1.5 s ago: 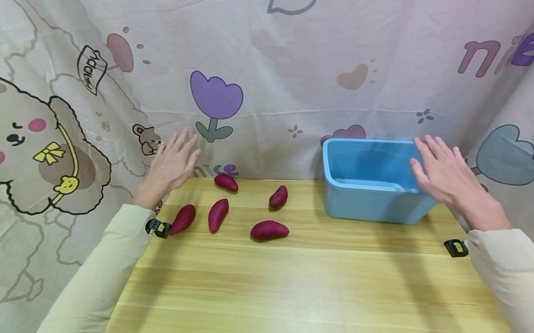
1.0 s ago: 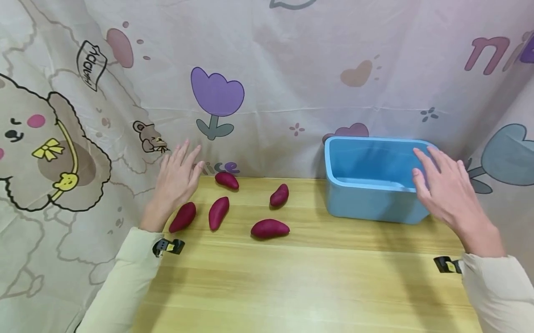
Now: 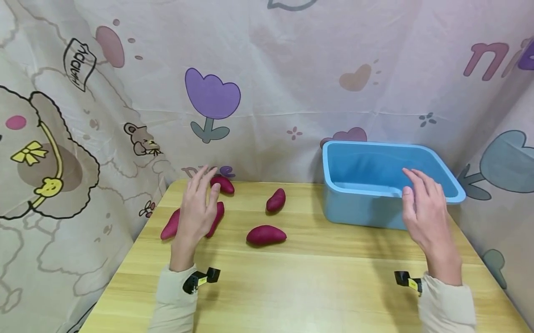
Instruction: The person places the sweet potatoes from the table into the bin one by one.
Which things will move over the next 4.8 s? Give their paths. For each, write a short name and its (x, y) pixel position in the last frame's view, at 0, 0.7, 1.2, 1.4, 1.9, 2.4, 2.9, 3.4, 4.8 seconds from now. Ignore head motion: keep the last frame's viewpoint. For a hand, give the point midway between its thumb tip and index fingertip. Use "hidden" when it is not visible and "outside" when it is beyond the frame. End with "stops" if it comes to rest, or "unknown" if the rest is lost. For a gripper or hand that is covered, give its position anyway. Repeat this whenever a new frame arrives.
purple sweet potato: (266, 236) (266, 236) (266, 236) (266, 236) (271, 234) (271, 234) (269, 233) (266, 227) (258, 211)
left hand: (212, 178) (246, 199) (263, 215) (269, 220) (272, 230) (271, 235) (269, 234) (265, 228) (257, 211)
right hand: (402, 180) (383, 195) stops

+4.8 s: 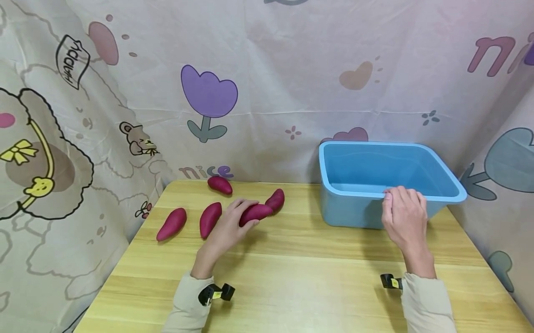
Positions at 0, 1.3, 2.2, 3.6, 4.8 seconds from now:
purple sweet potato: (255, 214) (267, 191) (299, 183) (349, 171) hidden
left hand: (253, 213) (264, 190) (295, 183) (340, 171) (347, 181)

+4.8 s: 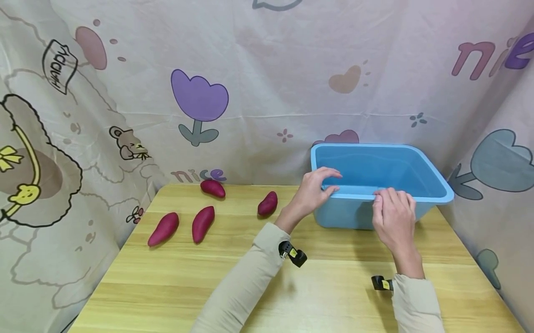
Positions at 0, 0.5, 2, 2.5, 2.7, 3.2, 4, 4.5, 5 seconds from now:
left hand: (338, 183) (320, 184) (272, 195) (267, 202) (266, 204) (268, 206) (266, 207) (262, 206) (260, 202)

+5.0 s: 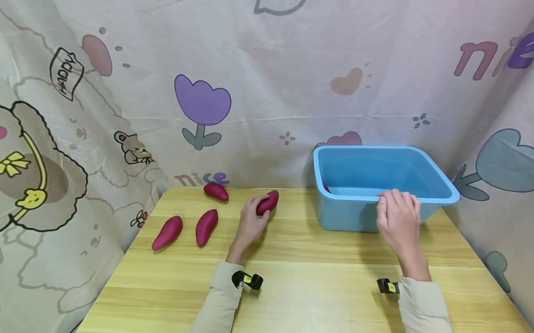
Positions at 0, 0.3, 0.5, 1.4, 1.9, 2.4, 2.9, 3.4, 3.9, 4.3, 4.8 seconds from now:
purple sweet potato: (267, 203) (267, 201) (266, 200) (267, 193) (268, 190) (269, 188) (273, 188) (279, 189) (285, 189) (294, 189) (312, 185)
left hand: (263, 205) (263, 203) (263, 202) (263, 196) (264, 194) (266, 193) (269, 193) (276, 194) (282, 194) (290, 192) (308, 188)

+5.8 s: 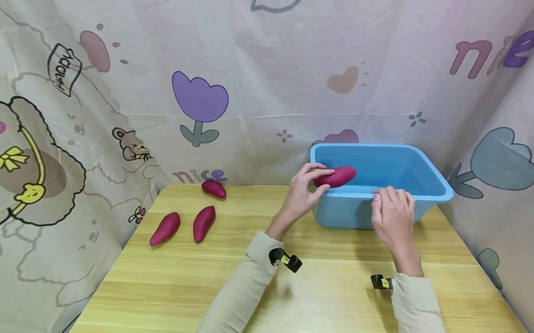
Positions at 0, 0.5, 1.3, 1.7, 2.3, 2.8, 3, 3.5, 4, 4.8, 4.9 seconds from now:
left hand: (328, 180) (332, 182) (302, 189) (281, 192) (247, 193) (226, 190) (223, 191) (211, 197) (204, 204) (202, 215) (202, 215)

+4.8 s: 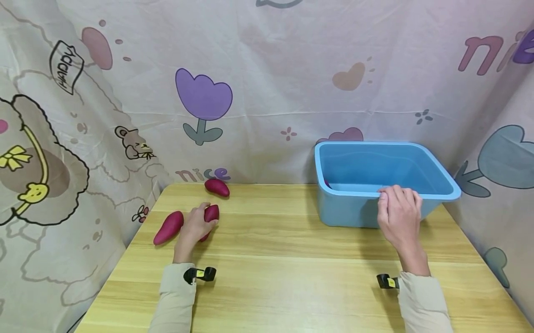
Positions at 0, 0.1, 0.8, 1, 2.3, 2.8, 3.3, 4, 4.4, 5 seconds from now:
purple sweet potato: (209, 220) (209, 220) (209, 210) (209, 206) (212, 195) (217, 192) (225, 191) (239, 190) (243, 190) (249, 190)
left hand: (205, 214) (205, 214) (207, 205) (206, 203) (208, 190) (214, 187) (224, 186) (238, 184) (243, 183) (249, 184)

